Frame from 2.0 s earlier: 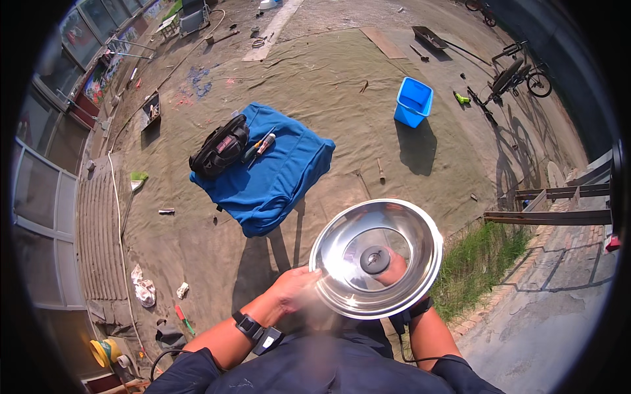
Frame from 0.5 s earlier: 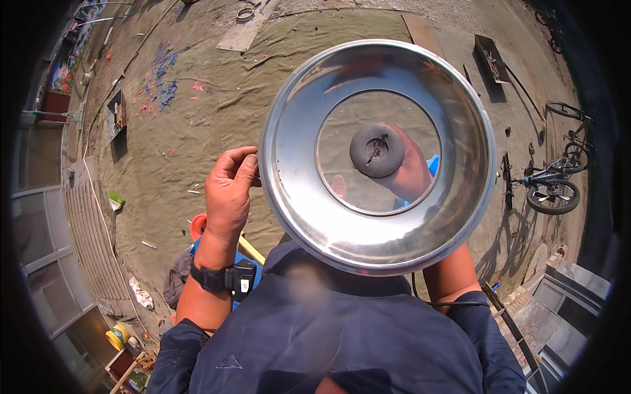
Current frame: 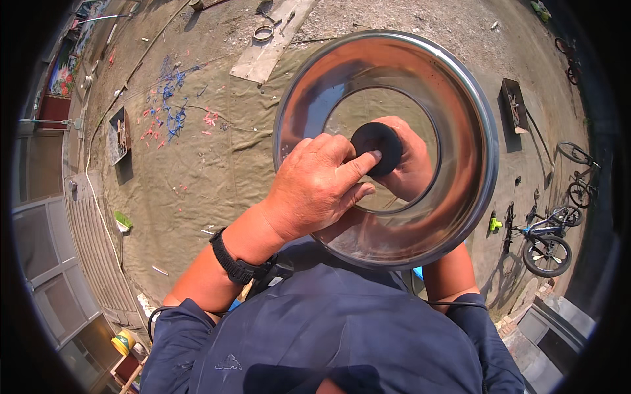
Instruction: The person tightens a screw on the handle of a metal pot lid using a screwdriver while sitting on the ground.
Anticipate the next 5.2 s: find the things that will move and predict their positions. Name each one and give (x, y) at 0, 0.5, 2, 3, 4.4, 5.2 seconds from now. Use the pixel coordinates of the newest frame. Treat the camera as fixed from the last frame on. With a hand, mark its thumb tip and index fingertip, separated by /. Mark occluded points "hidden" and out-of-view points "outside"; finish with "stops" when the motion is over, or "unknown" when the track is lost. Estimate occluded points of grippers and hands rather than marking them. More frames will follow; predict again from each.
steel and glass pot lid with black knob: (385, 150) (321, 28) outside outside outside (332, 23)
left hand: (363, 184)/(370, 164) (275, 20)/(273, 8) outside outside outside outside
right hand: (359, 167)/(363, 143) (305, 38)/(309, 22) outside outside outside (344, 26)/(328, 19)

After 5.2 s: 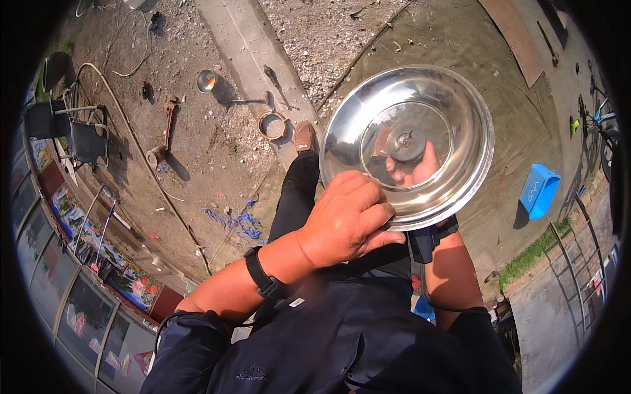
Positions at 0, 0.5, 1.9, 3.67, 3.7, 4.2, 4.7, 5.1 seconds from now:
steel and glass pot lid with black knob: (406, 147) (389, 122) (419, 75) (409, 86) stops
long screwdriver with translucent brown handle: (276, 85) (276, 85) (326, 84) (361, 94) stops
left hand: (392, 239)/(393, 211) (321, 134)/(315, 119) (311, 97)/(313, 84) (343, 103)/(352, 89) (344, 103)/(352, 89) (343, 105)/(353, 91) (352, 107)/(353, 98) (349, 105)/(346, 96)
right hand: (424, 137)/(394, 140) (400, 111)/(380, 111) (425, 64)/(411, 59) (410, 73)/(401, 75) (410, 73)/(401, 75) (406, 74)/(398, 76) stops

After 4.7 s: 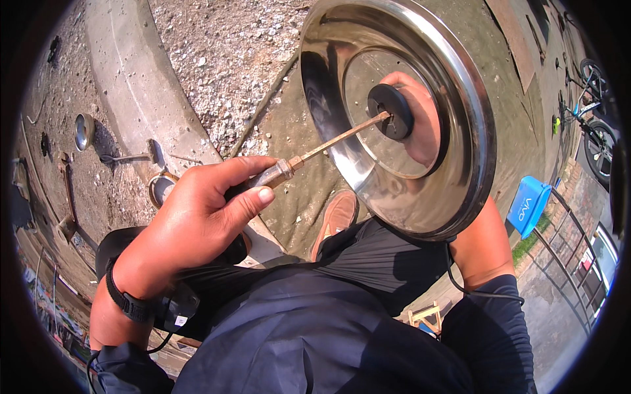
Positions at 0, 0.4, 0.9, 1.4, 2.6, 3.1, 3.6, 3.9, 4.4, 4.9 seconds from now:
steel and glass pot lid with black knob: (396, 115) (397, 110) (394, 111) (398, 110) hidden (404, 107) (404, 110) (403, 110) (412, 108) (410, 111)
long screwdriver with translucent brown handle: (295, 164) (294, 153) (293, 154) (285, 142) (299, 151) (295, 145) (301, 163) (290, 147) (296, 150) (296, 158)
left hand: (271, 197)/(272, 166) (263, 192)/(254, 166) (260, 187)/(252, 173) (251, 167)/(240, 152) (261, 167)/(259, 169) (260, 178)/(261, 150) (277, 189)/(270, 192) (258, 176)/(253, 156) (271, 174)/(265, 164) (268, 168)/(265, 180)

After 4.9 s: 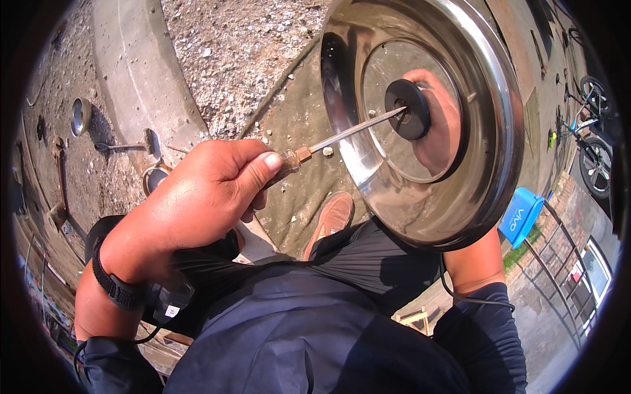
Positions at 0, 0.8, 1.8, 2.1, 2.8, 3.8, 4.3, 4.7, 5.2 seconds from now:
steel and glass pot lid with black knob: (418, 116) (420, 116) (415, 118) (418, 119) (392, 116) (325, 117) (331, 117) (322, 134) (326, 133)
long screwdriver with translucent brown handle: (303, 155) (300, 157) (290, 148) (301, 166) (278, 160) (243, 152) (247, 151) (230, 195) hidden
left hand: (275, 163)/(269, 175) (279, 169)/(272, 173) (261, 157)/(265, 139) (285, 166)/(282, 175) (271, 167)/(268, 157) (249, 177)/(252, 145) (252, 168)/(256, 144) (252, 172)/(264, 163) (252, 165)/(275, 150)
right hand: (415, 88)/(398, 92) (419, 85)/(401, 88) (418, 93)/(397, 102) (422, 96)/(400, 105) (410, 96)/(398, 76) (401, 127)/(394, 91) (403, 133)/(397, 99) (403, 145)/(397, 112) (403, 144)/(398, 112)

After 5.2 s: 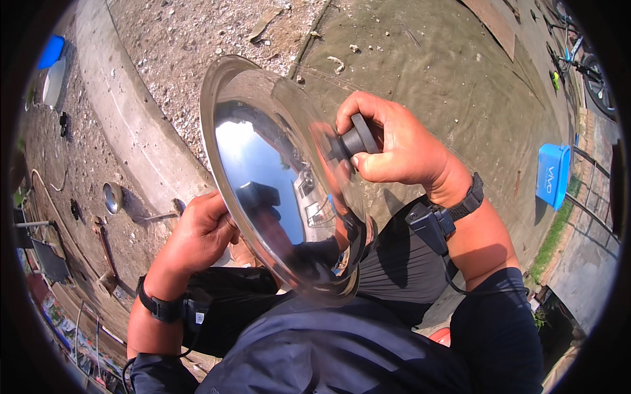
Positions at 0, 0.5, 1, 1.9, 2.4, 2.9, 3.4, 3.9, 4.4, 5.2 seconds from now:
steel and glass pot lid with black knob: (288, 175) (287, 168) (285, 168) (293, 169) (327, 154) (376, 126) (370, 131) (370, 133) (351, 144) (380, 114)
long screwdriver with translucent brown handle: hidden hidden hidden (248, 198) (256, 208) (251, 191) (249, 186) (249, 188) (259, 213) (264, 211)
left hand: (244, 214)/(260, 198) (251, 213)/(257, 194) (240, 207)/(253, 191) (249, 210)/(250, 193) (262, 225)/(257, 202) (246, 210)/(243, 188) (238, 207)/(238, 186) (235, 210)/(236, 190) (259, 224)/(265, 213) (267, 228)/(258, 212)
right hand: (357, 162)/(346, 134) (360, 156)/(346, 128) (357, 160)/(342, 131) (354, 155)/(339, 130) (356, 149)/(341, 121) (373, 126)/(347, 105) (366, 128)/(340, 110) (362, 139)/(345, 103) (351, 149)/(341, 119) (371, 121)/(368, 83)

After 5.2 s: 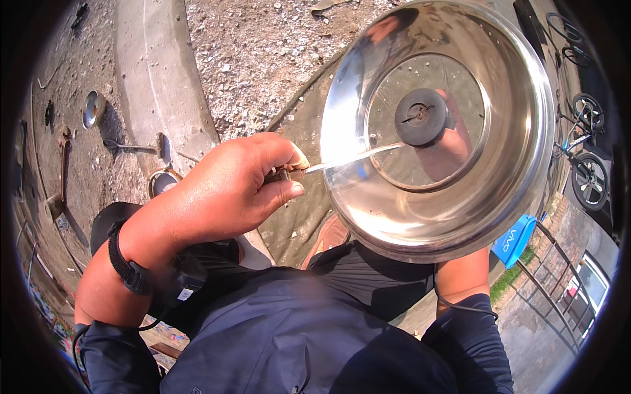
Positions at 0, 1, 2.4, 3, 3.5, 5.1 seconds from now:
steel and glass pot lid with black knob: (434, 128) (429, 111) (328, 99) stops
long screwdriver with translucent brown handle: (299, 172) (308, 174) (315, 140) (315, 133) stops
left hand: (295, 191)/(291, 171) (313, 190)/(313, 173) (290, 171)/(304, 142) (290, 164)/(307, 134) (295, 162)/(313, 131) (298, 159)/(316, 132)
right hand: (428, 130)/(431, 100) (430, 114)/(429, 88) (347, 122)/(362, 104) (352, 116)/(366, 100) (354, 113)/(367, 97) (355, 112)/(365, 96)

